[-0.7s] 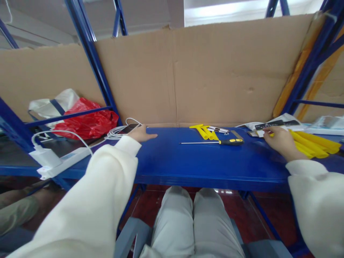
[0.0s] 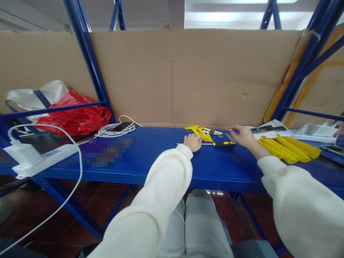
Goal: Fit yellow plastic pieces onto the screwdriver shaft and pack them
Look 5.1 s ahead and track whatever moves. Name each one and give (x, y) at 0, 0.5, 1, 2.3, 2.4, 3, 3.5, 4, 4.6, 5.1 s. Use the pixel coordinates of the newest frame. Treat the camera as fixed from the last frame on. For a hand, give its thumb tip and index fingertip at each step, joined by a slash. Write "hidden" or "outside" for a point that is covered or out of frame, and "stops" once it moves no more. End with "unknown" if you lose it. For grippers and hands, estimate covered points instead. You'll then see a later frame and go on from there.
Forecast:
yellow plastic scraper handle: (196, 133) (190, 133) (190, 122) (187, 139) (186, 140) stops
metal scraper blade: hidden hidden hidden hidden hidden hidden hidden (232, 133) (200, 130) (199, 130)
left hand: (201, 139)/(202, 135) (192, 139)/(191, 134) (186, 129)/(187, 125) (193, 139)/(195, 133) (193, 139)/(195, 134) (192, 139)/(189, 136) (193, 140)/(191, 137) (194, 140)/(191, 137) (194, 136)/(192, 133) (194, 136)/(192, 133)
right hand: (231, 131)/(227, 130) (214, 129)/(210, 128) (216, 128)/(216, 126) (205, 132)/(203, 131) (204, 136)/(202, 135) (229, 135)/(230, 134) (231, 140)/(238, 137) (229, 132)/(230, 134) (204, 134)/(208, 136) (201, 135)/(205, 137)

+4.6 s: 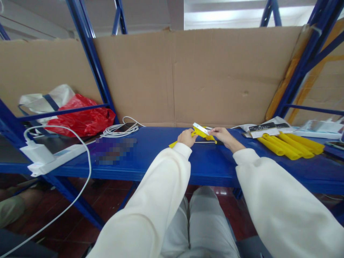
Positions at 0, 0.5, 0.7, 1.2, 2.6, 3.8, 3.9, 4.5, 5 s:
metal scraper blade: (201, 129) (200, 129) (200, 129) (202, 129) (212, 138) (199, 134) stops
black and yellow screwdriver: (214, 142) (214, 142) (214, 142) (214, 142) (214, 142) (232, 142) (233, 142) stops
left hand: (195, 135)/(194, 132) (195, 134)/(194, 132) (196, 134)/(194, 131) (196, 135)/(200, 129) (200, 139)/(210, 136) (194, 139)/(198, 134) stops

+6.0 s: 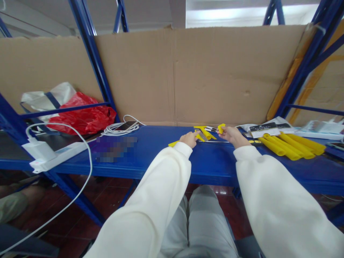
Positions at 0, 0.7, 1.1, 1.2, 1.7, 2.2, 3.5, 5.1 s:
small yellow plastic clamp plate: (221, 128) (204, 134) (203, 134) (203, 134) (204, 135) (204, 137) stops
left hand: (196, 139)/(199, 131) (198, 139)/(199, 127) (198, 139)/(198, 127) (198, 139)/(199, 127) (199, 138)/(202, 124) (198, 140)/(202, 136) stops
right hand: (220, 128)/(219, 126) (198, 129)/(203, 134) (199, 132)/(204, 135) (199, 132)/(205, 135) (215, 127)/(215, 122) (224, 135)/(220, 134) unknown

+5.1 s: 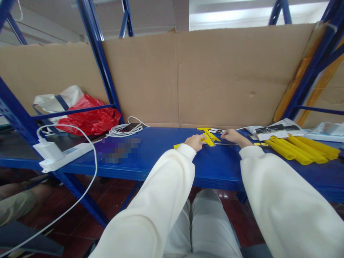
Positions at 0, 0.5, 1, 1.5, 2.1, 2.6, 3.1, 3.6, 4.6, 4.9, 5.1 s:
yellow plastic scraper handle: (192, 143) (194, 144) (194, 144) (194, 143) (191, 141) (190, 142) (189, 142) (190, 142) (190, 142) (199, 131) (195, 139)
small yellow plastic clamp plate: (209, 140) (212, 143) (211, 143) (212, 141) (209, 135) (207, 137) (207, 137) (207, 136) (208, 136) (205, 121) (199, 122)
left hand: (203, 142)/(206, 139) (205, 144)/(209, 142) (205, 144)/(209, 142) (205, 141)/(209, 139) (203, 139)/(204, 130) (200, 140)/(204, 133) (199, 140)/(202, 132) (199, 140)/(202, 133) (200, 140)/(204, 132) (204, 128)/(207, 126) (201, 130)/(203, 128)

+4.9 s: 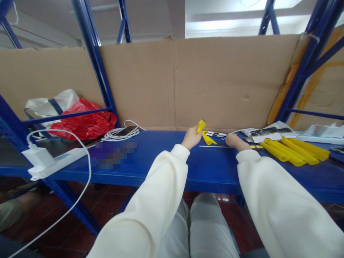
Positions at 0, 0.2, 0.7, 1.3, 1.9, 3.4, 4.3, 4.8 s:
yellow plastic scraper handle: (196, 134) (191, 142) (192, 149) (193, 149) (192, 149) (192, 147) (188, 148) (187, 149)
small yellow plastic clamp plate: (202, 125) (195, 125) (197, 134) (198, 134) (197, 133) (196, 130) (188, 137) (187, 137)
left hand: (200, 132)/(203, 129) (198, 133)/(199, 132) (201, 141)/(202, 139) (203, 142)/(204, 140) (202, 140)/(203, 139) (201, 137)/(199, 135) (193, 141)/(193, 140) (193, 141)/(192, 139)
right hand: (226, 140)/(223, 140) (224, 138)/(220, 139) (201, 139)/(207, 135) (203, 138)/(206, 133) (203, 137)/(206, 132) (202, 131)/(205, 132) (234, 141)/(237, 144) unknown

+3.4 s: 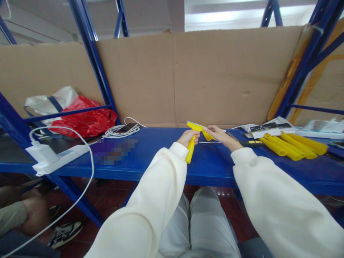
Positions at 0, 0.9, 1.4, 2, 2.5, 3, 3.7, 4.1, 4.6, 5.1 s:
small yellow plastic clamp plate: (195, 127) (188, 133) stops
black and yellow screwdriver: (239, 143) (236, 143) (229, 139) (220, 133) (231, 127) (233, 126) stops
left hand: (201, 133)/(199, 131) (192, 137)/(193, 136) (193, 137)/(192, 136) (191, 137)/(190, 136) (189, 138)/(192, 137) (190, 138)/(191, 137) stops
right hand: (202, 128)/(204, 129) (233, 137)/(236, 140) unknown

